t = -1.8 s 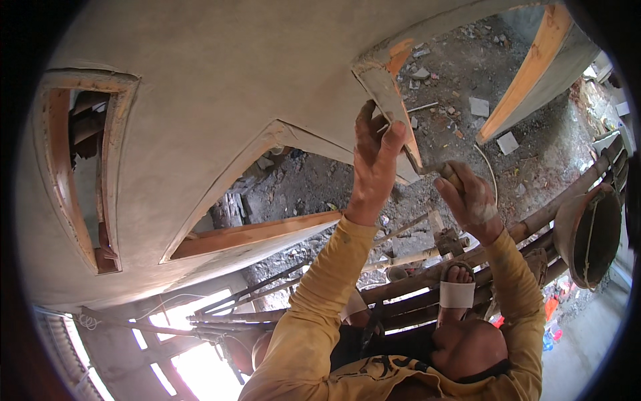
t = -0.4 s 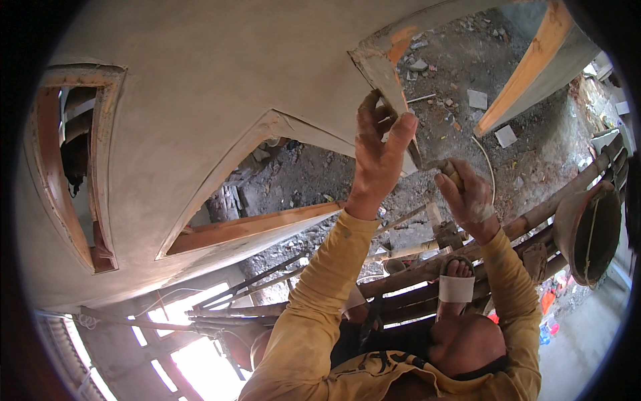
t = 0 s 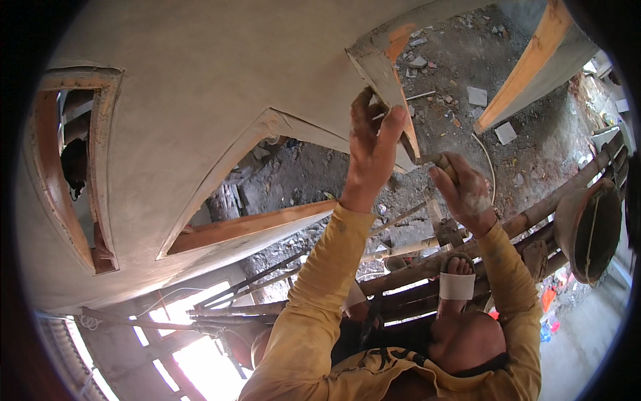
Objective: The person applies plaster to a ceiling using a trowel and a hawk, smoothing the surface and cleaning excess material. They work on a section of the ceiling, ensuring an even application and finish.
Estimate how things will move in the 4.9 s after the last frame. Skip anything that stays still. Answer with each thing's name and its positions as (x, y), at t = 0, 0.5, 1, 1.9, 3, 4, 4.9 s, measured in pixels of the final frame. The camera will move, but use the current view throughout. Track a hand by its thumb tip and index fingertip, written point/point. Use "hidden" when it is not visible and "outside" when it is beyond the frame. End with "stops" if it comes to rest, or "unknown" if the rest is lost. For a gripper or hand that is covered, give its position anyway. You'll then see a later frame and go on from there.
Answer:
metal trowel with wooden handle: (407, 144) (408, 147) (407, 144) (410, 113) (399, 95) (514, 83) (400, 110)
left hand: (401, 110)/(378, 92) (396, 99)/(376, 80) (399, 97)/(379, 79) (379, 94)/(379, 99) (370, 89)/(365, 104) (318, 329)/(318, 301) (290, 331)/(289, 305)
right hand: (435, 175)/(440, 162) (439, 177)/(446, 161) (438, 174)/(445, 158) (436, 167)/(447, 153) (427, 149)/(438, 134) (483, 128)/(487, 113) (398, 140)/(389, 142)

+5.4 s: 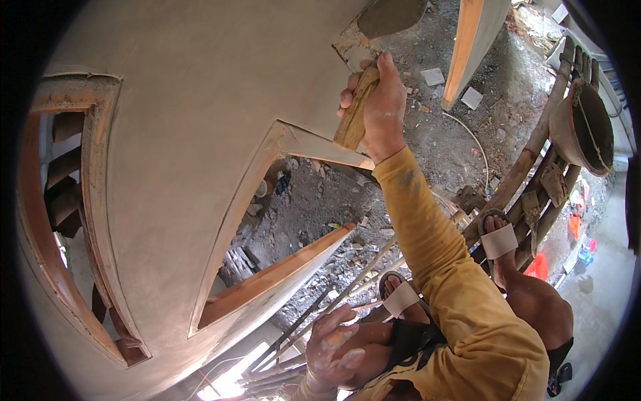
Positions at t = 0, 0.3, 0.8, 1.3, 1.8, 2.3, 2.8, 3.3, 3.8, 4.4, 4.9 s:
metal trowel with wooden handle: (381, 32) (379, 31) (368, 46) (373, 56) (369, 47) (360, 55) (363, 57) (403, 104) (397, 123) (408, 132) (414, 109)
left hand: (368, 348)/(356, 325) (366, 351)/(352, 328) (358, 354)/(345, 330) (363, 350)/(348, 324) (357, 350)/(345, 325) (352, 341)/(342, 318) (361, 345)/(347, 320) (378, 181)/(337, 143) (386, 87)/(353, 82) (400, 100)/(368, 92) (398, 116)/(387, 110)
right hand: (387, 57)/(361, 66) (386, 56)/(359, 65) (367, 71)/(337, 82) (374, 85)/(345, 95) (370, 70)/(340, 83) (359, 80)/(328, 93) (364, 82)/(336, 95) (423, 129)/(414, 135) (425, 138)/(422, 133) (433, 143)/(432, 141) (439, 142)/(444, 140)

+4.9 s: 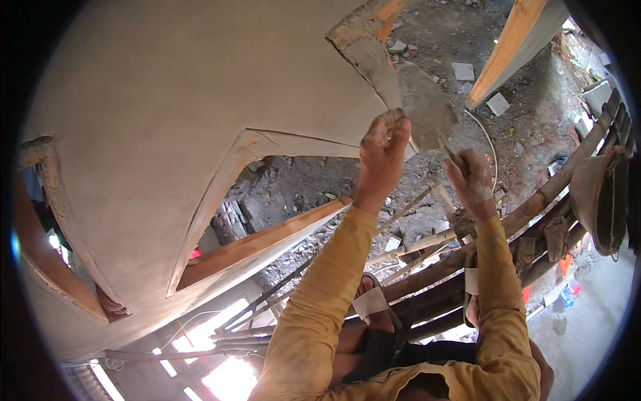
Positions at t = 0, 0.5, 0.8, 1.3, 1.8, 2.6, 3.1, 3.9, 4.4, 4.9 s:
metal trowel with wooden handle: (431, 118) (453, 80) (432, 29) (453, 37) (450, 38) (450, 66) (446, 82) (442, 106) (443, 101) (443, 90)
left hand: (408, 125)/(399, 113) (347, 258)/(340, 248) (322, 317)/(317, 315) (337, 333)/(334, 332) (339, 333)/(337, 332) (338, 329)/(336, 326) (338, 331)/(337, 329) (342, 338)/(342, 337) (344, 338)/(344, 337) (340, 332)/(340, 330)
right hand: (449, 162)/(456, 160) (480, 119)/(490, 111) (467, 54)/(479, 52) (481, 64)/(496, 65) (479, 67)/(495, 71) (473, 76)/(485, 78) (469, 90)/(479, 90) (460, 110)/(466, 108) (462, 106)/(470, 99) (467, 96)/(475, 91)

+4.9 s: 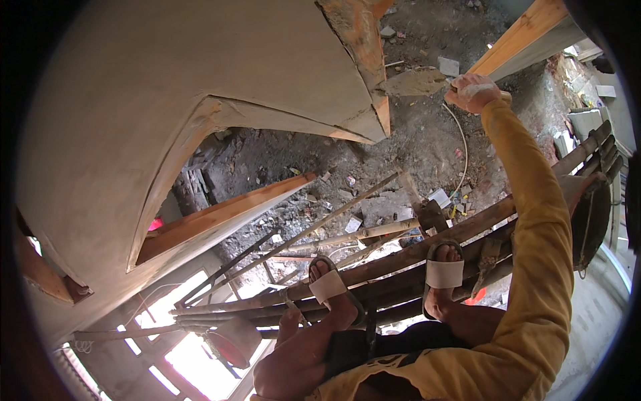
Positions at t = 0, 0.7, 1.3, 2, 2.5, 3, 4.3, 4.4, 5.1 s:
metal trowel with wooden handle: (427, 81) (441, 45) (462, 127) (363, 144) (366, 143) (364, 141) (329, 135) (326, 129) (305, 135)
left hand: (297, 313)/(297, 311) (294, 302)/(293, 300) (284, 254)/(281, 251) (285, 251)/(285, 249) (286, 254)/(284, 252) (287, 256)/(284, 254) (277, 225)/(276, 214) (271, 235)/(269, 225) (284, 270)/(283, 269)
right hand: (451, 91)/(460, 88) (482, 72)/(484, 58) (462, 164)/(469, 159) (371, 165)/(365, 171) (374, 158)/(368, 165) (378, 157)/(372, 169) (314, 164)/(313, 164) (310, 158)/(310, 159) (292, 164)/(292, 164)

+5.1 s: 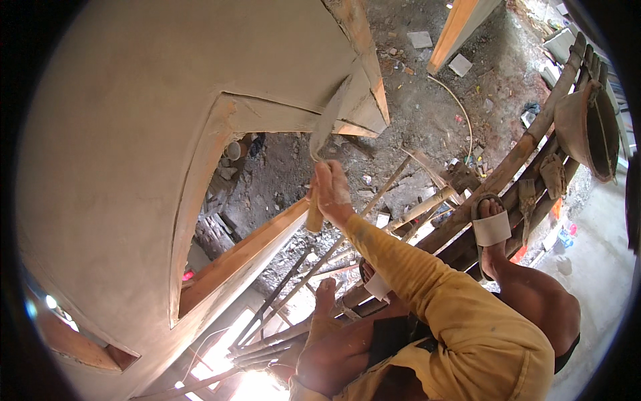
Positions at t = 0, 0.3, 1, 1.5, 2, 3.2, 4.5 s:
metal trowel with wooden handle: (322, 132) (318, 130) (316, 134) (370, 134) (396, 129) (422, 78) (420, 77)
left hand: (333, 280)/(332, 279) (337, 282)/(336, 282) (337, 274)/(334, 272) (333, 188)/(331, 177) (393, 79)/(362, 63) (409, 24)/(353, 25) (416, 26)/(355, 27)
right hand: (318, 164)/(317, 166) (310, 166)/(312, 165) (310, 180)/(317, 170) (385, 172)/(383, 170) (422, 154)/(420, 145) (463, 105)/(457, 93) (465, 106)/(457, 91)

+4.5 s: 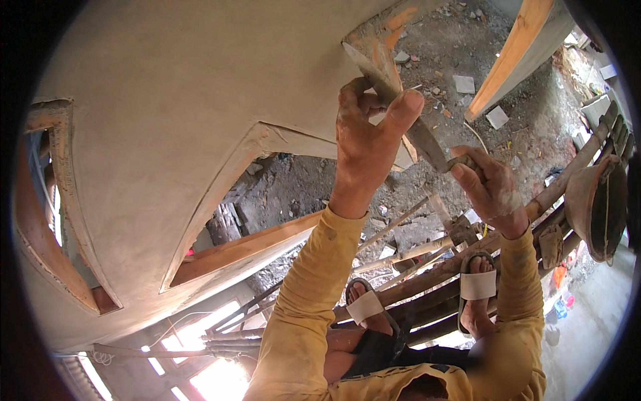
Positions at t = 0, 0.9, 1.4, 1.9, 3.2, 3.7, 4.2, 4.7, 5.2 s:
metal trowel with wooden handle: (421, 136) (420, 138) (425, 145) (414, 143) (421, 158) (419, 161) (422, 163) (422, 163) (424, 170)
left hand: (418, 96)/(376, 82) (406, 100)/(382, 80) (414, 106)/(379, 88) (403, 104)/(367, 88) (412, 131)/(388, 110) (410, 133)/(387, 112) (412, 134)/(393, 120) (414, 137)/(396, 126) (411, 144)/(409, 143)
right hand: (458, 168)/(457, 151) (459, 166)/(464, 149) (458, 173)/(462, 155) (449, 172)/(453, 154) (451, 180)/(454, 167) (446, 180)/(450, 167) (447, 180)/(450, 169) (445, 182)/(450, 172) (445, 190)/(450, 184)

